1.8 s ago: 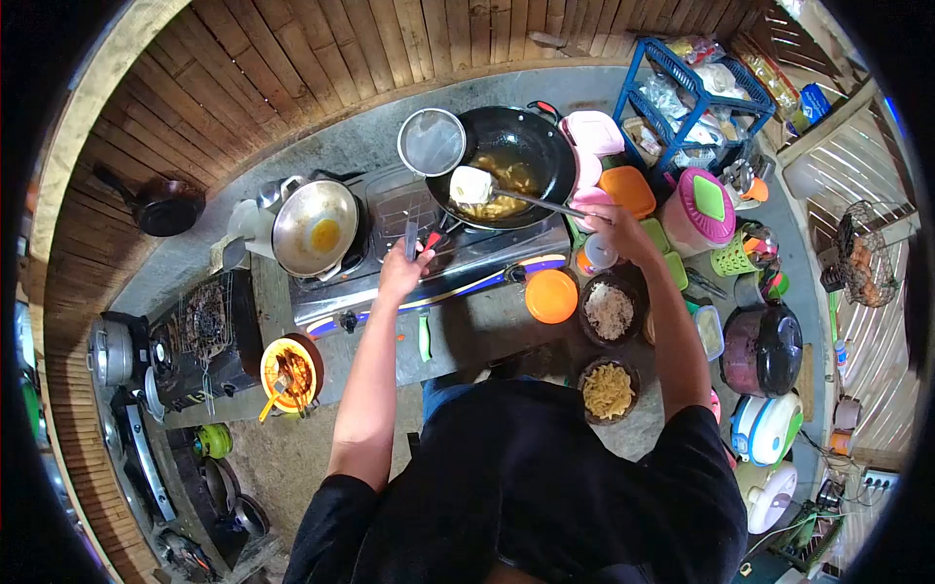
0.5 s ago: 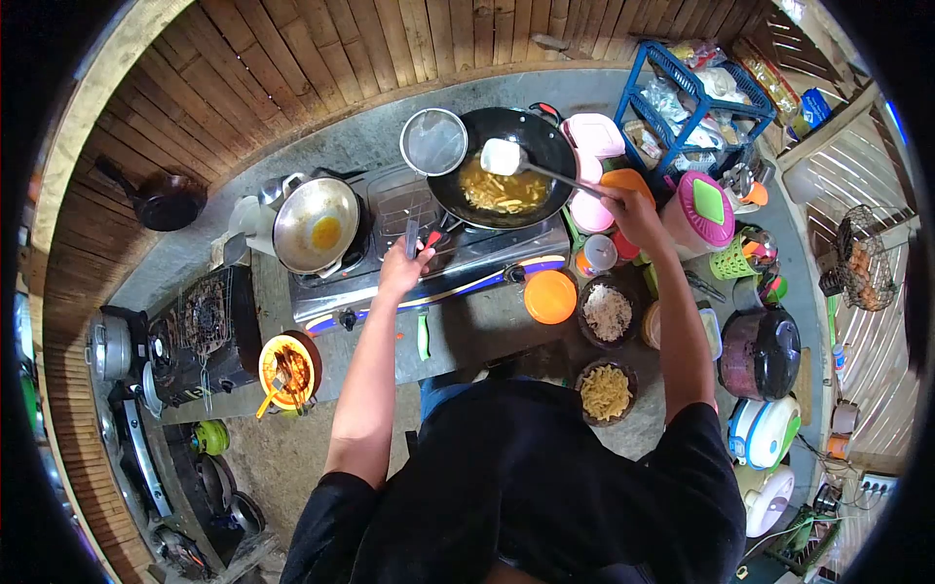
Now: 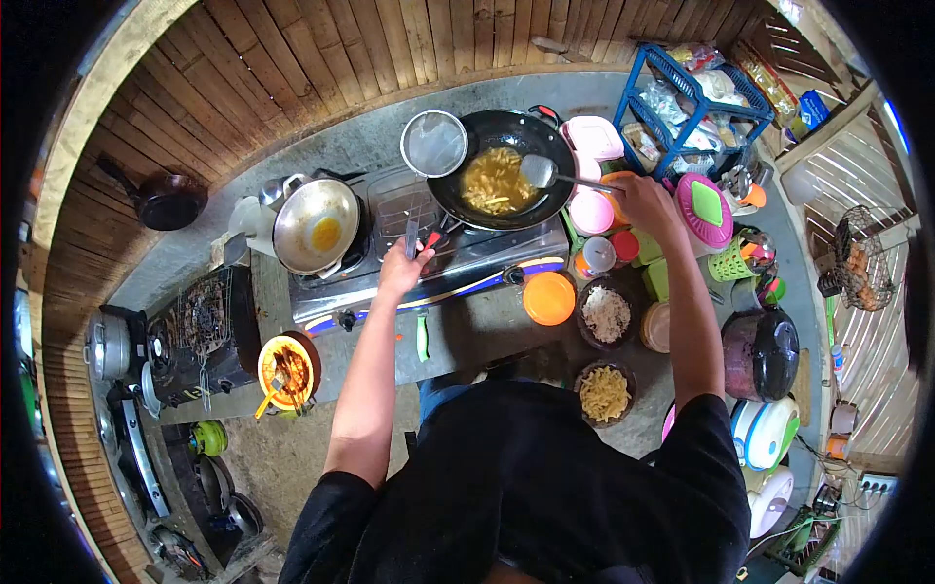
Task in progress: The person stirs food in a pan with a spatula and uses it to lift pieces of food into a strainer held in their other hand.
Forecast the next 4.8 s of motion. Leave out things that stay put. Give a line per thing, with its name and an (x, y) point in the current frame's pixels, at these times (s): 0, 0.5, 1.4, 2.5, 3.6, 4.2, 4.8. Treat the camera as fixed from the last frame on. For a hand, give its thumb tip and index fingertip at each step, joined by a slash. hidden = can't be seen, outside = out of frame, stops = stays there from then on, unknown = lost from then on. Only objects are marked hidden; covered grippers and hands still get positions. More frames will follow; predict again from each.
metal spatula: (564, 178) (530, 173) (521, 176) (514, 204) (517, 208) (555, 157) (511, 195)
fried yellow food strips: (495, 181) (495, 181) (495, 181) (485, 199) (479, 195) (503, 183) (481, 199)
right hand: (620, 183)/(615, 178) (594, 197)/(589, 190) (584, 205)/(579, 196) (587, 220)/(579, 213) (587, 222)/(583, 217) (595, 195)/(596, 182) (578, 212)/(571, 205)

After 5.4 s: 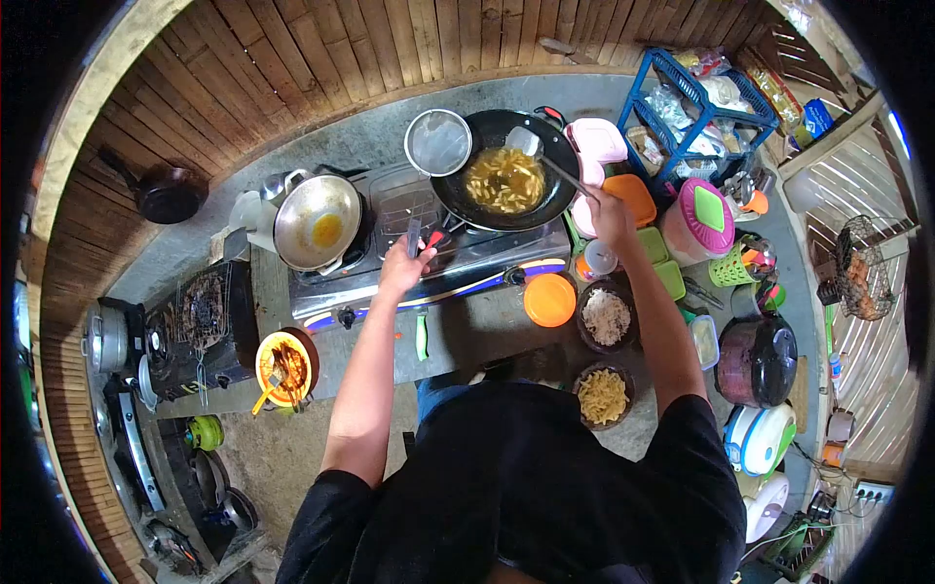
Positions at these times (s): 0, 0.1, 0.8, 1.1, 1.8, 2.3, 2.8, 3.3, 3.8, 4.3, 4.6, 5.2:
metal spatula: (546, 162) (537, 168) (522, 196) (559, 158) (519, 205) (560, 158) (512, 202) (527, 183) (556, 177) (521, 206) (534, 176) (522, 188)
fried yellow food strips: (505, 181) (502, 183) (503, 193) (504, 182) (489, 201) (502, 179) (483, 197) (503, 189) (503, 189) (486, 196) (502, 194) (491, 188)
right hand: (589, 196)/(588, 187) (578, 196)/(576, 186) (600, 218)/(593, 209) (608, 196)/(604, 185) (588, 227)/(583, 220) (599, 203)/(598, 188) (572, 221)/(564, 217) (603, 220)/(597, 207) (599, 204)/(597, 197) (592, 224)/(586, 219) (599, 209)/(596, 197) (567, 205)/(562, 198)

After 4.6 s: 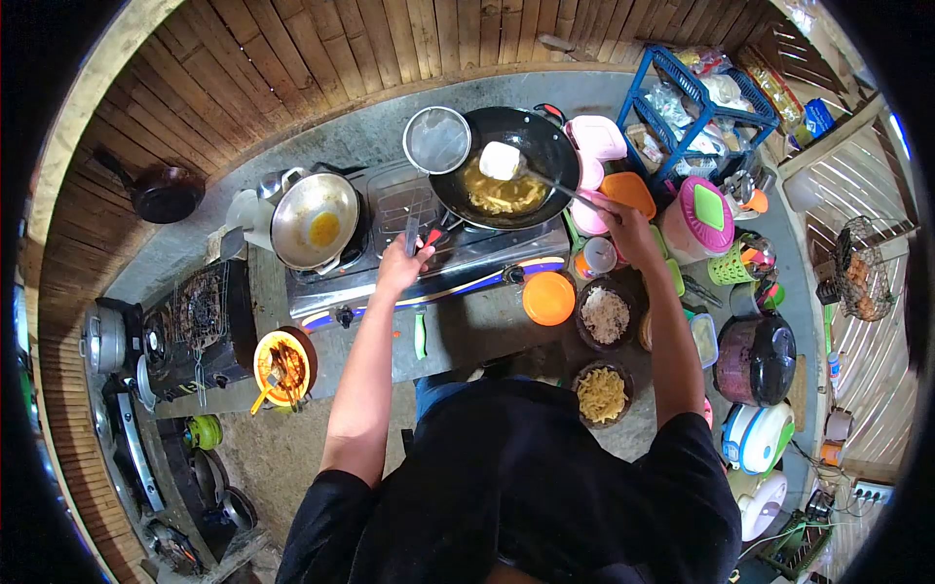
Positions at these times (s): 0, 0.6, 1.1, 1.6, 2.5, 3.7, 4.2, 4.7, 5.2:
metal spatula: (533, 174) (521, 186) (520, 192) (562, 156) (534, 173) (516, 201) (522, 143) (537, 139) (553, 172)
wire mesh strainer: (435, 143) (437, 142) (436, 143) (436, 143) (436, 143) (442, 146) (467, 140) (464, 141) (457, 144)
fried yellow food strips: (501, 193) (490, 186) (500, 187) (502, 185) (502, 185) (488, 188) (486, 121) (474, 147) (466, 151)
left hand: (431, 246)/(418, 242) (432, 246)/(418, 245) (432, 245)/(418, 244) (432, 246)/(419, 244) (431, 246)/(418, 245) (431, 237)/(421, 241) (431, 220)/(420, 226) (428, 217)/(424, 227) (420, 222)/(416, 233)
right hand: (599, 208)/(596, 196) (567, 203)/(562, 196) (594, 217)/(587, 205) (610, 197)/(607, 189) (607, 209)/(603, 197) (592, 215)/(583, 215) (583, 195)/(580, 178) (591, 199)/(587, 179) (595, 211)/(595, 202)

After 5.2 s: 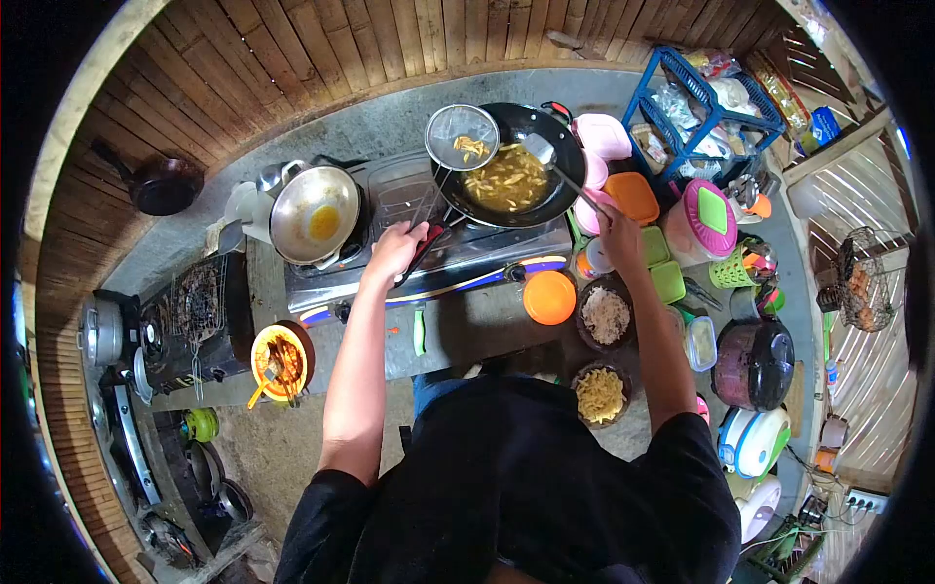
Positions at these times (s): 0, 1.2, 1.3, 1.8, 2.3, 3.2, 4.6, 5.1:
metal spatula: (558, 171) (541, 165) (537, 152) (534, 154) (570, 162) (529, 211) (555, 162) (527, 198)
left hand: (422, 219)/(418, 229) (422, 222)/(424, 232) (429, 222)/(430, 233) (437, 224)/(437, 236) (430, 222)/(428, 233) (428, 221)/(409, 215) (434, 216)/(431, 226) (430, 215)/(427, 224)
right hand: (599, 211)/(600, 202) (614, 199)/(607, 191) (604, 200)/(599, 188) (592, 212)/(586, 191) (611, 205)/(612, 193) (598, 223)/(592, 222) (593, 200)/(594, 189) (588, 219)/(583, 214)

